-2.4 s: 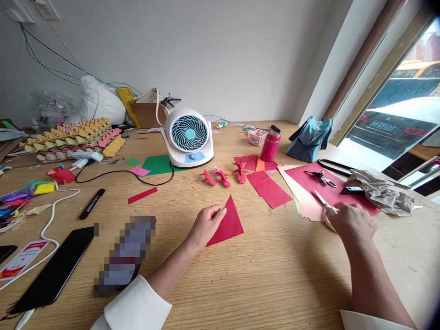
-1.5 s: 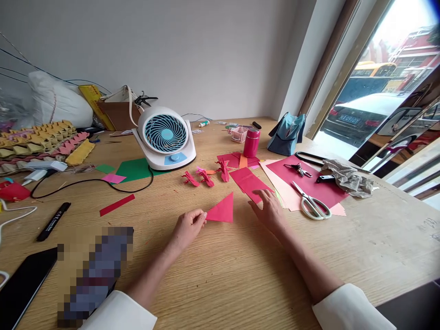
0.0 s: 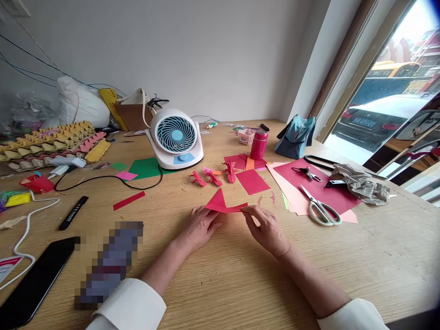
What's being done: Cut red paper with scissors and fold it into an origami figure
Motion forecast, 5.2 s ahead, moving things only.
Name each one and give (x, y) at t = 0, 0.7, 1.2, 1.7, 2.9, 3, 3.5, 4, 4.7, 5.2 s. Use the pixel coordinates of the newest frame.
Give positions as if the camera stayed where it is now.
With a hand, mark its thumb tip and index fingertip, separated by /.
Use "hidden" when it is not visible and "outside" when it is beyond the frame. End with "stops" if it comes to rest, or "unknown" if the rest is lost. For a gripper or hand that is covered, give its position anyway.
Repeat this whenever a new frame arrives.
red rectangular paper sheet: (228, 208) (226, 208) (227, 202) (227, 209) (230, 210) (230, 212) (231, 216) (234, 216) stops
left hand: (219, 224)/(224, 211) (218, 209)/(222, 203) (206, 188)/(216, 194) (219, 200)/(220, 197) (227, 206)/(222, 185) (227, 205)/(228, 194) (225, 202)/(233, 207) (233, 208)/(232, 211) (228, 204)/(227, 208) (228, 202)/(225, 206)
right hand: (247, 215)/(242, 214) (247, 215)/(241, 213) (251, 215)/(243, 215) (252, 217)/(243, 212) (246, 215)/(251, 219) (246, 214)/(252, 219) (246, 213)/(252, 217) (247, 213)/(251, 217) (254, 207)/(254, 198) (253, 210)/(252, 205)

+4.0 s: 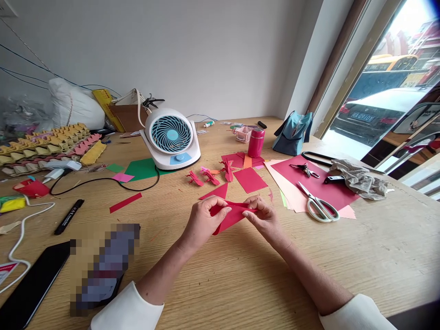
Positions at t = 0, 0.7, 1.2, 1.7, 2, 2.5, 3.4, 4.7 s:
left hand: (230, 208)/(228, 210) (224, 203)/(223, 207) (224, 201)/(221, 205) (209, 189)/(206, 193) (220, 195)/(216, 192) (224, 204)/(222, 198) (222, 203)/(222, 195) (227, 206)/(221, 210)
right hand: (244, 212)/(248, 215) (251, 205)/(251, 197) (249, 209)/(249, 204) (239, 216)/(245, 218) (242, 210)/(245, 214) (252, 209)/(245, 204) (245, 215)/(249, 223) (250, 207)/(248, 202)

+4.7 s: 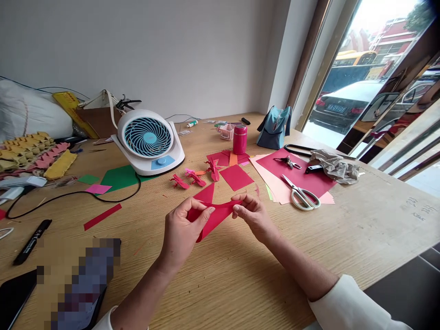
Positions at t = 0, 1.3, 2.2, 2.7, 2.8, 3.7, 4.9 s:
left hand: (211, 208)/(205, 214) (211, 213)/(207, 218) (214, 218)/(210, 222) (216, 220)/(213, 224) (216, 220)/(214, 224) (215, 222)/(216, 227) (208, 208)/(210, 199)
right hand: (234, 207)/(233, 201) (241, 201)/(241, 201) (243, 201)/(239, 199) (243, 201)/(240, 200) (244, 201)/(242, 200) (244, 200)/(241, 199) (239, 200)/(239, 203)

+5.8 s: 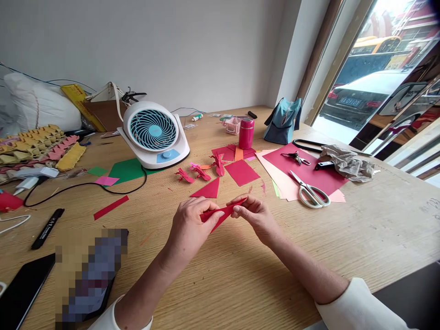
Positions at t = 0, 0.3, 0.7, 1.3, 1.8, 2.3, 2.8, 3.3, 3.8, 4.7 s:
red rectangular paper sheet: (224, 213) (225, 214) (225, 217) (223, 217) (223, 219) (219, 221) (218, 222) (217, 223) (216, 230) (213, 236)
left hand: (219, 211)/(219, 215) (220, 212)/(220, 217) (221, 212)/(220, 216) (220, 211)/(219, 215) (220, 212)/(220, 216) (220, 212)/(218, 216) (219, 211)/(217, 216) (218, 212)/(215, 218) (218, 217)/(216, 223) (218, 220)/(215, 226)
right hand: (234, 208)/(233, 205) (234, 206)/(234, 209) (235, 205)/(237, 213) (239, 202)/(239, 209) (238, 202)/(240, 210) (238, 204)/(239, 209) (238, 204)/(239, 208) (236, 205)/(237, 209) (230, 214)/(236, 220) (228, 219)/(231, 225)

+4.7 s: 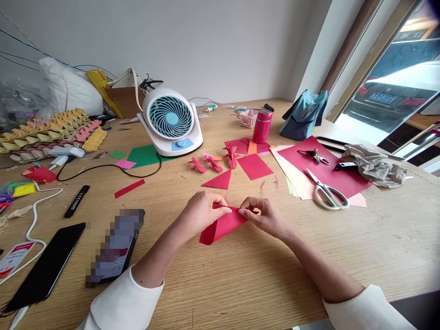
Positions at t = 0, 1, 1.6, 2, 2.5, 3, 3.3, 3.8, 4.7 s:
left hand: (230, 210)/(226, 215) (230, 216)/(226, 219) (225, 216)/(230, 216) (233, 243)/(241, 227) (236, 253)/(241, 227) (240, 262)/(239, 230) (240, 263)/(238, 229) (243, 268)/(238, 226) (219, 273)/(218, 234)
right hand: (240, 209)/(242, 216) (241, 220)/(243, 220) (239, 221)/(238, 229) (239, 221)/(236, 228) (242, 221)/(235, 226) (248, 239)/(232, 226) (246, 249)/(237, 226) (245, 256)/(235, 230) (253, 250)/(253, 224)

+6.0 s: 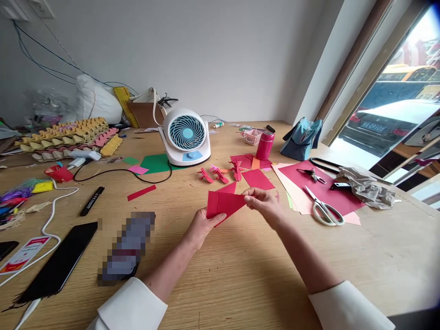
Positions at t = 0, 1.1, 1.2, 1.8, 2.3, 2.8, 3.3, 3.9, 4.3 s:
red rectangular paper sheet: (223, 205) (227, 232) (223, 225) (212, 216) (223, 225) (228, 205) (231, 200) (231, 201) (238, 207)
left hand: (229, 214)/(228, 209) (233, 197)/(227, 205) (226, 191)/(221, 198) (210, 183)/(205, 190) (226, 192)/(221, 197) (226, 194)/(222, 198) (231, 199)/(231, 196) (228, 196)/(226, 196) (222, 191)/(223, 189)
right hand: (242, 198)/(243, 201) (231, 212)/(242, 226) (228, 216)/(242, 228) (229, 230)/(236, 242) (227, 225)/(241, 234) (232, 213)/(237, 228) (237, 205)/(238, 222) (238, 207)/(244, 222) (251, 200)/(254, 206)

